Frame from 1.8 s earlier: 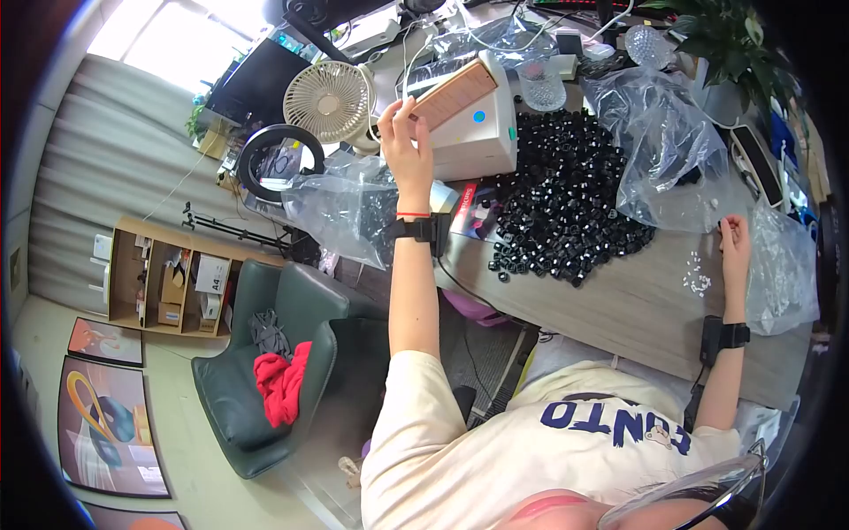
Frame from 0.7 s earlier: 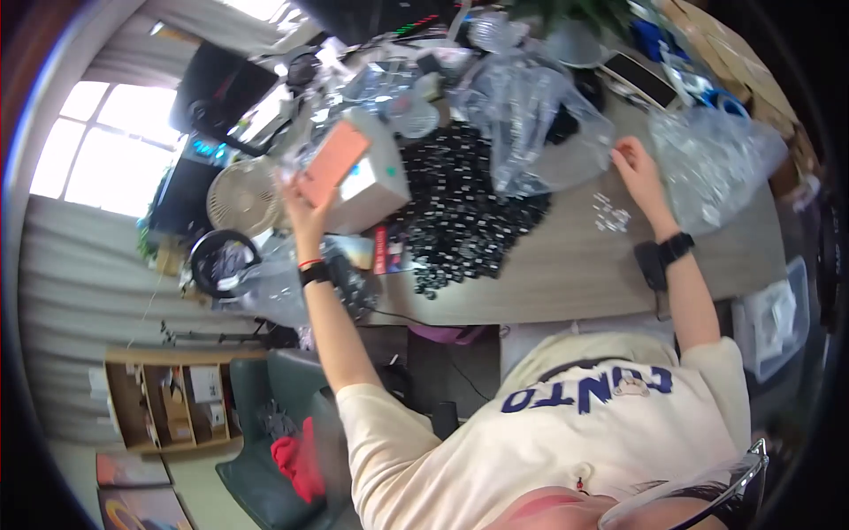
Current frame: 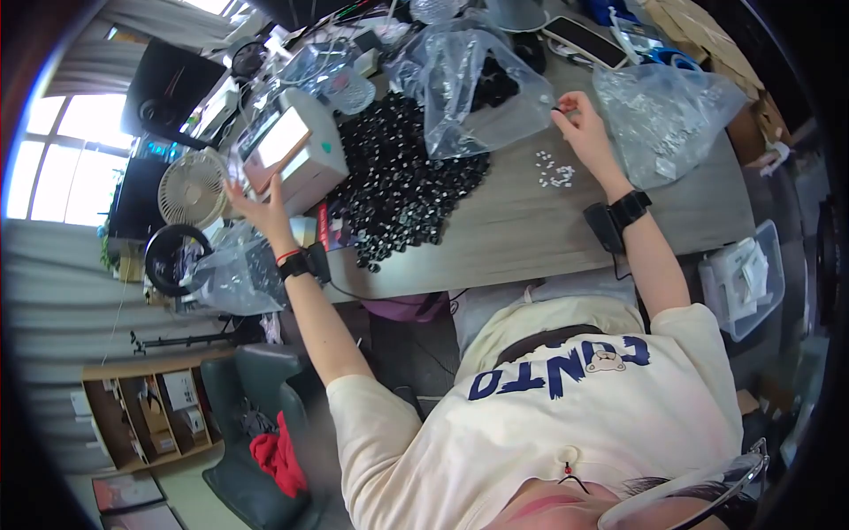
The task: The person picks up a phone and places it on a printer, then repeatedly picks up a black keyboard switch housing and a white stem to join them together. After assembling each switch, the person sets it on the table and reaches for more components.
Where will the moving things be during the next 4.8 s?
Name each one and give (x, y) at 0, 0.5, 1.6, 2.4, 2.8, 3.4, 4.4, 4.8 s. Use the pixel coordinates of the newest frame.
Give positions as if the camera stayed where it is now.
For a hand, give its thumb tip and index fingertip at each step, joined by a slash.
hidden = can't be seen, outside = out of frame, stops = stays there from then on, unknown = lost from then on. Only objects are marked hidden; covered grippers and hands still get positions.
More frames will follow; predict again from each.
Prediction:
pink smartphone: (276, 150) (280, 149) (259, 111) (258, 114) (260, 121) stops
black switch housing: (557, 110) (548, 114) (545, 115) (542, 118) (520, 158) (524, 189) stops
left hand: (275, 174)/(224, 182) (286, 171)/(239, 139) (266, 112)/(219, 110) (265, 124)/(219, 120) (430, 181)/(418, 151) (523, 192)/(518, 180) (531, 198)/(521, 180) (530, 196)/(522, 184)
right hand: (554, 113)/(561, 101) (546, 119)/(552, 107) (543, 118)/(549, 106) (540, 122)/(545, 107) (528, 168)/(531, 140) (559, 152)/(559, 147) (540, 167)/(542, 165) (534, 185)/(536, 181)

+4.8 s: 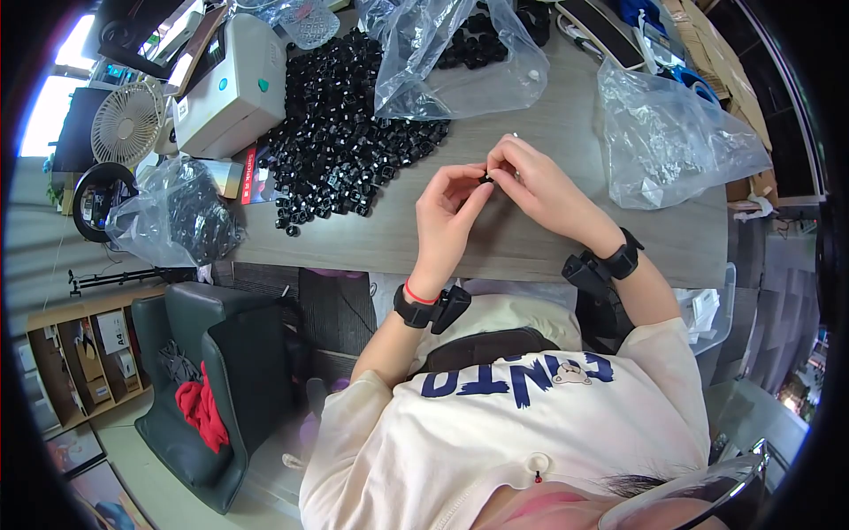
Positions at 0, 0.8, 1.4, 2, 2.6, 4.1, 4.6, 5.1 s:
small white switch stem: hidden hidden hidden (507, 138) (483, 173) hidden hidden hidden
small white switch stem: hidden hidden hidden hidden hidden (560, 101) (541, 134) (535, 133)
left hand: (487, 186)/(481, 169) (483, 185)/(485, 167) (487, 190)/(484, 171) (484, 189)/(479, 171) (482, 190)/(465, 159) (463, 59)/(461, 47) (520, 144)/(518, 117) (517, 148)/(519, 120)
right hand: (496, 175)/(500, 169) (522, 150)/(528, 143) (522, 131)/(522, 128) (513, 144)/(517, 144) (486, 170)/(488, 173) (561, 98)/(557, 102) (550, 132)/(546, 134) (542, 134)/(540, 135)

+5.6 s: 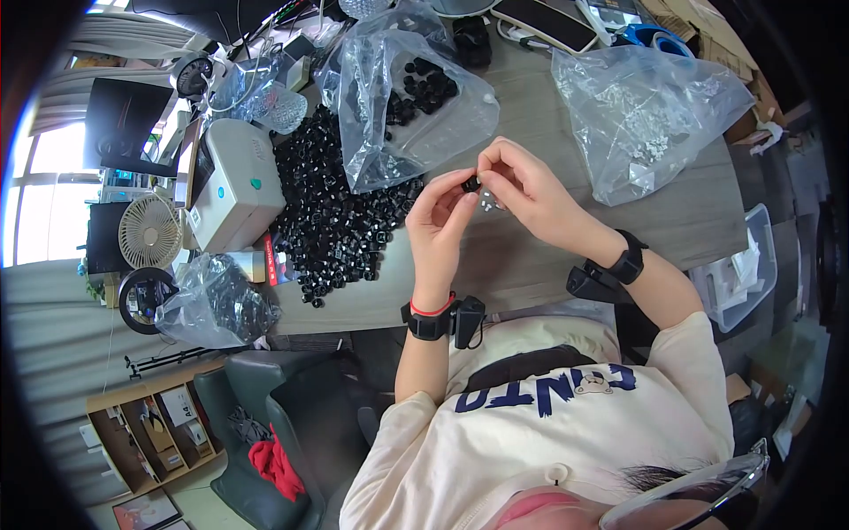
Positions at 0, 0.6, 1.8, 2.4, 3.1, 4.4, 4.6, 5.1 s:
black switch housing: (471, 184) (467, 188) (451, 178) (456, 179) (470, 181) hidden hidden hidden
left hand: (472, 197)/(466, 170) (472, 200)/(462, 175) (447, 188)/(445, 169) (454, 189)/(448, 169) (470, 193)/(442, 161) (317, 184)/(303, 169) (337, 175)/(320, 156) (417, 98)/(418, 82)
right hand: (485, 177)/(485, 178) (480, 181)/(480, 178) (502, 175)/(504, 173) (504, 172)/(505, 167) (490, 178)/(492, 172) (494, 167)/(496, 165) (492, 169)/(493, 166) (492, 177)/(493, 172)

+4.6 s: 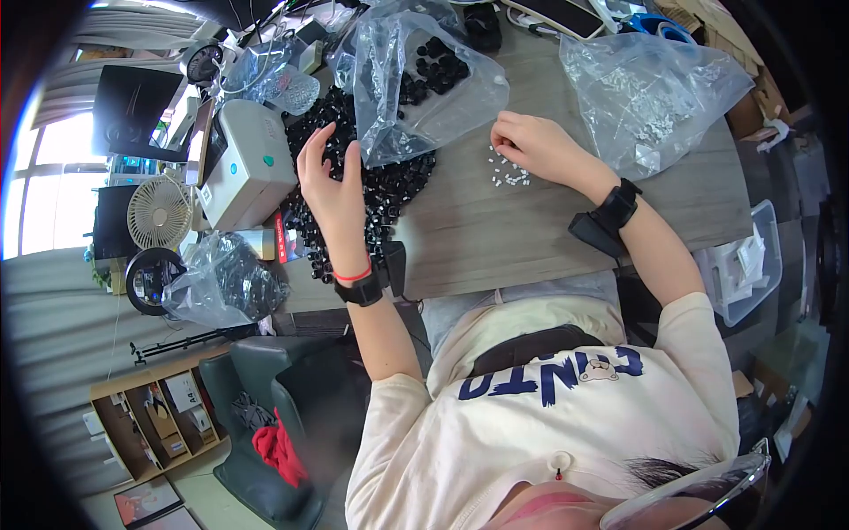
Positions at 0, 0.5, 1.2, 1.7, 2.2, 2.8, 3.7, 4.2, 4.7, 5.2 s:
black switch housing: hidden hidden (466, 145) (481, 150) (480, 153) (469, 169) stops
left hand: (351, 146)/(335, 128) (429, 78)/(431, 63) (475, 154)/(462, 138) (490, 159)/(474, 147) (489, 162)/(475, 149) (472, 179)/(468, 158) (469, 174)/(454, 151) stops
right hand: (502, 145)/(504, 143) (502, 153)/(503, 149) (495, 142)/(498, 141) (495, 146)/(497, 140) (497, 150)/(500, 143) (495, 143)/(498, 139) (484, 149)/(489, 148) (477, 159)/(478, 158) (477, 162)/(480, 158) (474, 165)/(476, 166)

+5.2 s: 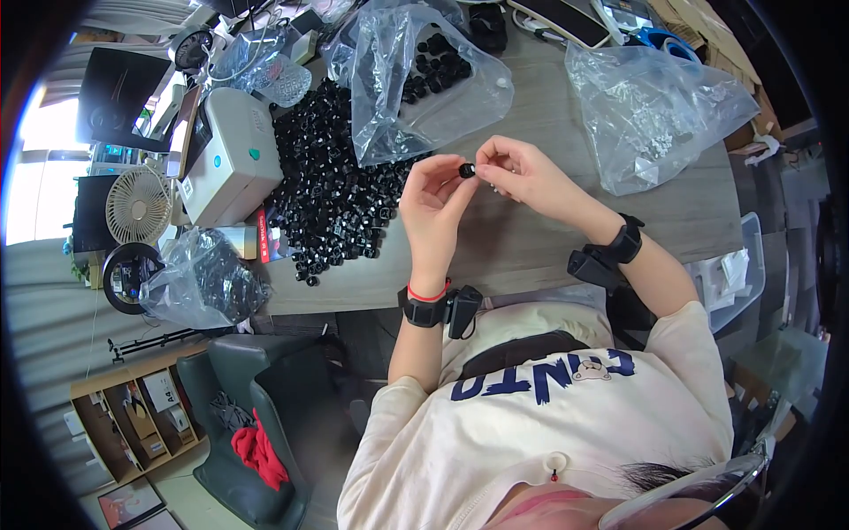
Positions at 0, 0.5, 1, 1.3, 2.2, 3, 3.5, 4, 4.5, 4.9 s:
black switch housing: (467, 170) (469, 173) (476, 179) (446, 177) hidden hidden hidden hidden hidden hidden
left hand: (474, 182)/(456, 158) (476, 184)/(460, 160) (482, 189)/(471, 167) (438, 186)/(426, 163) (189, 159)/(161, 165) (186, 149)/(142, 164) (193, 122)/(153, 124) (183, 109)/(145, 107) (445, 86)/(449, 69) (443, 83)/(439, 71)
right hand: (478, 169)/(479, 170) (479, 175)/(480, 179) (488, 180)/(490, 186) (481, 176)/(486, 186) (482, 169)/(489, 175) (497, 143)/(502, 149) (524, 104)/(524, 110) (512, 155)/(516, 150) (510, 161)/(512, 156) (511, 161)/(513, 157)

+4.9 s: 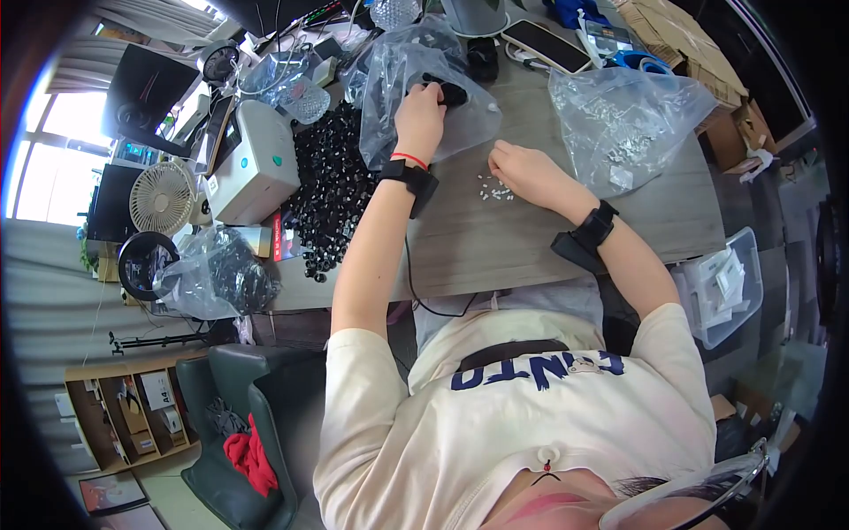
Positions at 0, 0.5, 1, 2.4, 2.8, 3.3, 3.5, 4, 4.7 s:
black switch housing: hidden (476, 139) (487, 142) (467, 136) (462, 129) (467, 130) (458, 128) (454, 126) (483, 138)
left hand: (442, 107)/(439, 97) (472, 145)/(468, 128) (479, 145)/(486, 135) (460, 138)/(463, 133) (456, 134)/(458, 121) (461, 136)/(463, 123) (454, 133)/(455, 121) (450, 132)/(451, 120) (475, 142)/(482, 129)
right hand: (497, 172)/(499, 168) (499, 146)/(500, 142) (500, 142)/(500, 137) (495, 154)/(472, 140) (493, 172)/(493, 167) (490, 172)/(492, 166) (487, 182)/(488, 175) (467, 215)/(465, 211) (494, 139)/(494, 134)

